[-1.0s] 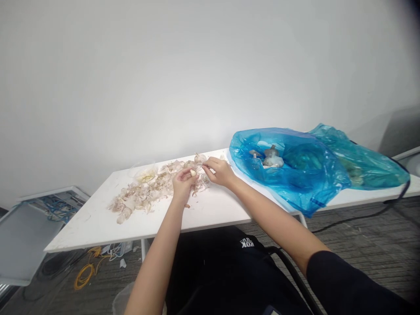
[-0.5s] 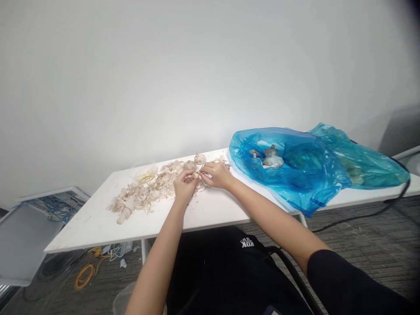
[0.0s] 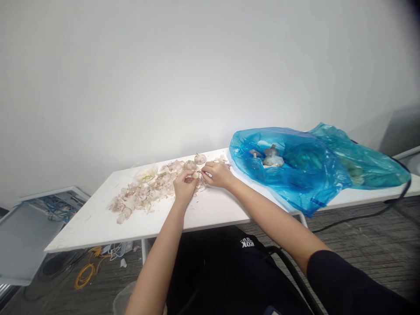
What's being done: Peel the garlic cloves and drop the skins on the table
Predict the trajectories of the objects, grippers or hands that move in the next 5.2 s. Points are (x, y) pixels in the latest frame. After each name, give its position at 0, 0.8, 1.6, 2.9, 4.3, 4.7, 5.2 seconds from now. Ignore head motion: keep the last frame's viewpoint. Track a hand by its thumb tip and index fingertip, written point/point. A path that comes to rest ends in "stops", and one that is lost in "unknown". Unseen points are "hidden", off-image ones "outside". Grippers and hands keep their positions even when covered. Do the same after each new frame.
garlic clove: (196, 175) (195, 174) (194, 174) (188, 170) (189, 170) stops
left hand: (198, 177)/(195, 172) (196, 176)/(194, 172) (197, 176)/(193, 171) (192, 170)/(191, 165) (191, 171)/(187, 173) (194, 172)/(188, 172) (194, 173)/(191, 170)
right hand: (203, 172)/(203, 174) (202, 173)/(202, 174) (202, 171)/(204, 174) (201, 166)/(199, 165) (199, 171)/(198, 171) (200, 170)/(199, 170) (203, 165)/(202, 166)

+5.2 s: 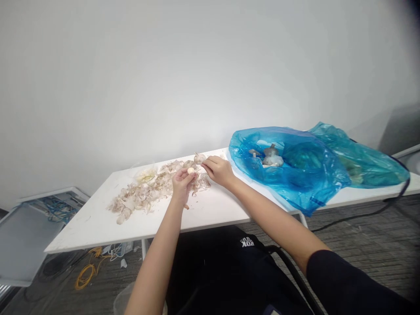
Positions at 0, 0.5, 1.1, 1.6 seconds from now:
garlic clove: (191, 171) (192, 170) (187, 168) (178, 166)
small knife: (201, 164) (202, 163) (200, 164) (198, 173)
left hand: (194, 173)/(190, 170) (194, 173)/(194, 166) (189, 170)/(188, 164) (176, 165)/(184, 163)
right hand: (202, 165)/(202, 166) (205, 162)/(204, 165) (201, 165)/(202, 166) (197, 174)/(199, 175)

